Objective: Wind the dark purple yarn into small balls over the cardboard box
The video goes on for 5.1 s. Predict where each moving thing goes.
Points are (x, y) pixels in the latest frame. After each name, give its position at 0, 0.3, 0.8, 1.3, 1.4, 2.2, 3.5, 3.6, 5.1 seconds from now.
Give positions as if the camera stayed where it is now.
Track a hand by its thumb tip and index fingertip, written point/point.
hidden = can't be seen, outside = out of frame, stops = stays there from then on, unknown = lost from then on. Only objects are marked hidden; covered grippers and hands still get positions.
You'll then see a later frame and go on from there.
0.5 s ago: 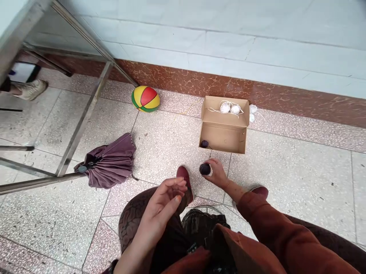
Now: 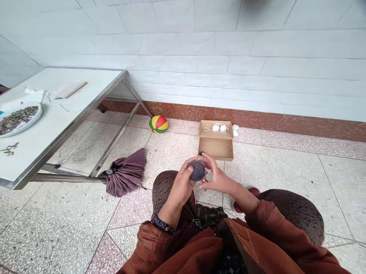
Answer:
large dark purple yarn ball: (196, 170) (184, 217) outside hidden hidden hidden hidden hidden hidden
right hand: (197, 186)/(200, 158) (214, 196)/(209, 198) (224, 223)/(221, 187) (227, 229)/(224, 225) (226, 230)/(221, 226) (235, 202)/(234, 202) (224, 257)/(222, 256) (227, 242)/(225, 242) (221, 204)/(221, 206)

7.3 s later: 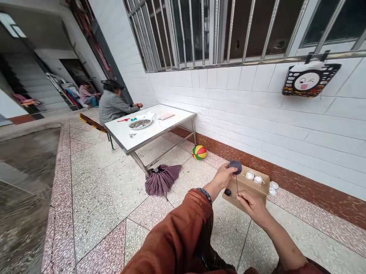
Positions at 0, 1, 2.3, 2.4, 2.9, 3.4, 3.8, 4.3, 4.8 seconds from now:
large dark purple yarn ball: (234, 167) (254, 177) (265, 189) (266, 186) (255, 175) (266, 186) (258, 177) (261, 185) (259, 175)
left hand: (238, 170)/(236, 166) (258, 180)/(257, 175) (264, 192)/(269, 184) (265, 189)/(269, 182) (257, 179)/(255, 170) (266, 190)/(267, 177) (259, 179)/(258, 175) (261, 187)/(263, 182) (258, 177)/(257, 172)
right hand: (238, 197)/(235, 199) (266, 176)/(264, 178) (283, 178)/(278, 178) (277, 181)/(273, 181) (255, 192)/(253, 197) (272, 181)/(271, 185) (258, 187)/(254, 185) (274, 177)/(271, 181) (251, 186)/(250, 190)

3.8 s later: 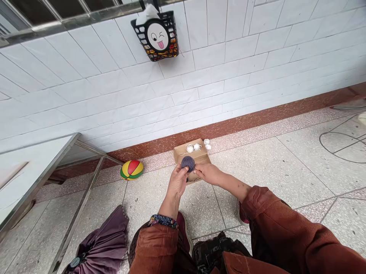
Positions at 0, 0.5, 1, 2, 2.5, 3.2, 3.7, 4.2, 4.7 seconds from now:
large dark purple yarn ball: (188, 164) (193, 171) (187, 162) (186, 164) (191, 168) (184, 163) (194, 172) (182, 165) (180, 166)
left hand: (189, 167)/(187, 162) (194, 174)/(193, 165) (187, 166)/(184, 159) (188, 169)/(186, 162) (196, 174)/(192, 162) (186, 167)/(184, 160) (195, 180)/(194, 161) (184, 169)/(183, 160) (183, 168)/(180, 161)
right hand: (194, 171)/(192, 171) (196, 158)/(197, 162) (190, 175)/(191, 179) (192, 171)/(190, 174) (196, 161)/(196, 167) (190, 178)/(191, 181) (196, 156)/(199, 160) (191, 170)/(191, 173) (189, 189)/(192, 193)

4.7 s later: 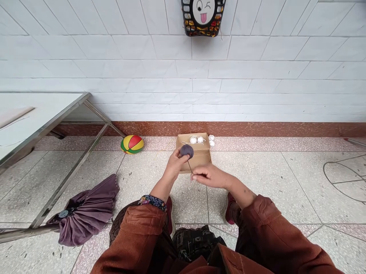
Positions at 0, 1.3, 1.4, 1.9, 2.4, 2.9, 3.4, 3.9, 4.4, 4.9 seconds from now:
large dark purple yarn ball: (186, 152) (199, 160) (202, 163) (186, 149) (197, 158) (192, 152) (207, 172) (186, 159) (184, 152) (198, 156)
left hand: (190, 155)/(187, 148) (200, 167)/(200, 154) (201, 171)/(204, 154) (188, 153)/(183, 145) (196, 164)/(197, 148) (196, 158)/(189, 145) (204, 180)/(210, 160) (184, 168)/(190, 149) (188, 157)/(185, 147) (198, 164)/(200, 151)
right hand: (193, 177)/(194, 182) (206, 150)/(205, 154) (207, 148)/(206, 153) (189, 178)/(189, 180) (207, 147)/(208, 152) (194, 169)/(193, 173) unknown

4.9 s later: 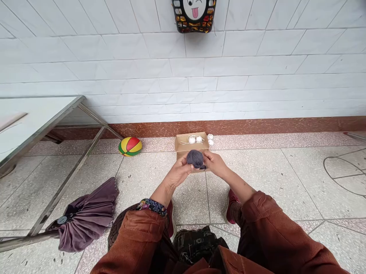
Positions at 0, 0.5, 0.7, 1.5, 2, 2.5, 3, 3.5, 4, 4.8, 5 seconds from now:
large dark purple yarn ball: (195, 158) (196, 165) (197, 167) (186, 155) (201, 169) (186, 154) (198, 166) (192, 158) (189, 159) (188, 160) (194, 165)
right hand: (201, 156)/(201, 161) (194, 166)/(194, 169) (198, 157)/(198, 159) (197, 162)/(197, 165) (203, 152)/(204, 156) (197, 164)/(198, 168) (200, 157)/(201, 161) (200, 158)/(199, 161) (194, 168)/(195, 172) (192, 173)/(194, 176) (199, 158)/(199, 162)

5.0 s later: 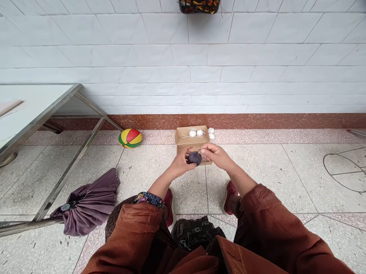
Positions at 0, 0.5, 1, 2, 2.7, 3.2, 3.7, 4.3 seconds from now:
large dark purple yarn ball: (194, 158) (187, 148) (193, 156) (193, 153) (188, 150) (197, 159) (188, 153) (197, 161)
left hand: (198, 165)/(195, 148) (189, 152)/(185, 139) (196, 163)/(191, 144) (197, 158)/(190, 142) (192, 155)/(189, 145) (197, 168)/(200, 148) (192, 158)/(191, 148) (196, 166)/(201, 146)
right hand: (200, 152)/(199, 155) (196, 157)/(196, 160) (200, 152)/(199, 155) (195, 160)/(194, 162) (192, 165)/(192, 168) (202, 147)/(202, 150) (191, 167)/(191, 170) (199, 149)/(199, 153)

